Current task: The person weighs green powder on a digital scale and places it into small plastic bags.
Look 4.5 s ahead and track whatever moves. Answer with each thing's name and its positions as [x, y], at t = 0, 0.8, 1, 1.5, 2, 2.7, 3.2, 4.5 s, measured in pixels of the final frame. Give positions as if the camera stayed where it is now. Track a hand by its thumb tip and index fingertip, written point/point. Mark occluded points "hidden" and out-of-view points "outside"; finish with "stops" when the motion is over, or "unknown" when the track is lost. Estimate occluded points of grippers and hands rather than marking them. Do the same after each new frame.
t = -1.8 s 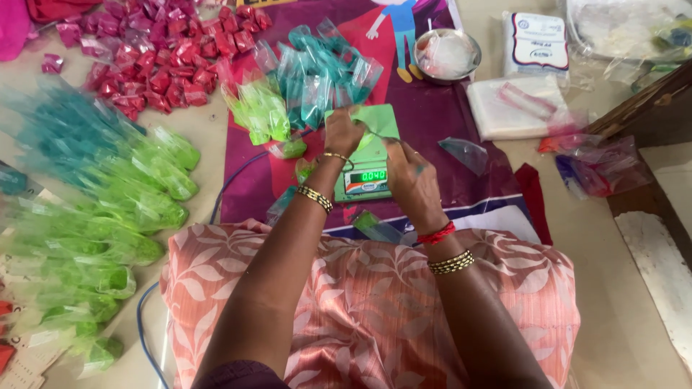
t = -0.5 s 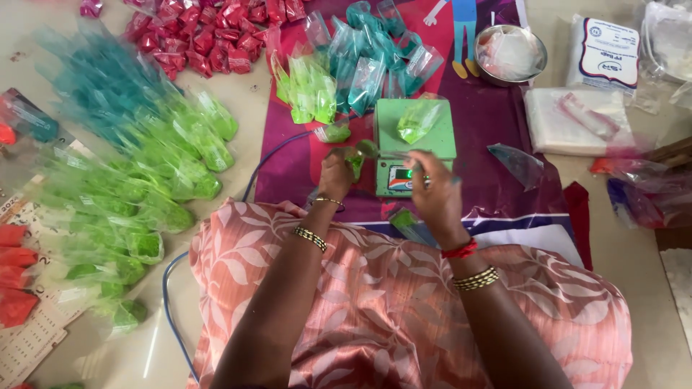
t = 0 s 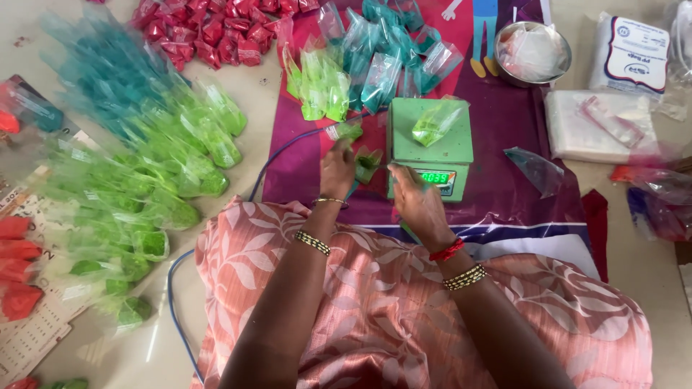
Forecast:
metal spoon: [382, 165] [418, 157] [417, 156] [414, 160] [413, 160] [431, 143] [502, 108] [490, 114]
left hand: [348, 148]/[349, 137] [348, 148]/[347, 153] [349, 147]/[347, 148] [346, 150]/[354, 135] [362, 173]/[368, 148] [364, 148]/[360, 145] [431, 120]/[432, 114] [424, 120]/[432, 108]
right hand: [396, 181]/[392, 164] [458, 161]/[458, 157] [461, 162]/[461, 156] [450, 162]/[449, 156] [446, 162]/[443, 156] [481, 155]/[481, 148] [554, 124]/[555, 119] [519, 124]/[522, 112]

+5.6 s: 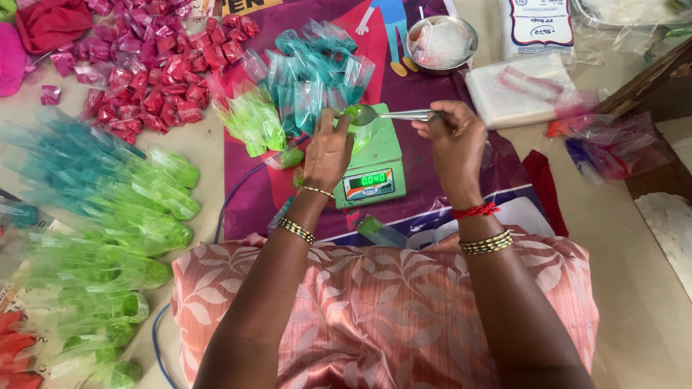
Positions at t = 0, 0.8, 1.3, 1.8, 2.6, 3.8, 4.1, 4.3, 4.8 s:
metal spoon: [396, 115] [427, 94] [421, 101] [416, 110] [410, 117] [422, 105] [422, 98] stops
clear bag of green powder: [358, 132] [355, 133] [353, 137] [271, 151] [261, 126] stops
clear bag of green powder: hidden hidden hidden hidden hidden [262, 176] [315, 141] [348, 127] [341, 119]
left hand: [351, 136]/[350, 117] [343, 129]/[341, 112] [343, 131]/[342, 130] [248, 143]/[250, 140] [251, 140]/[245, 124] [253, 167]/[253, 166] [301, 121]/[305, 119] [340, 108]/[344, 105] [275, 173]/[274, 163]
right hand: [431, 116]/[431, 106] [479, 102]/[478, 98] [474, 108]/[475, 103] [465, 118]/[470, 111] [458, 122]/[457, 117] [472, 108]/[473, 105] [476, 106]/[477, 101] stops

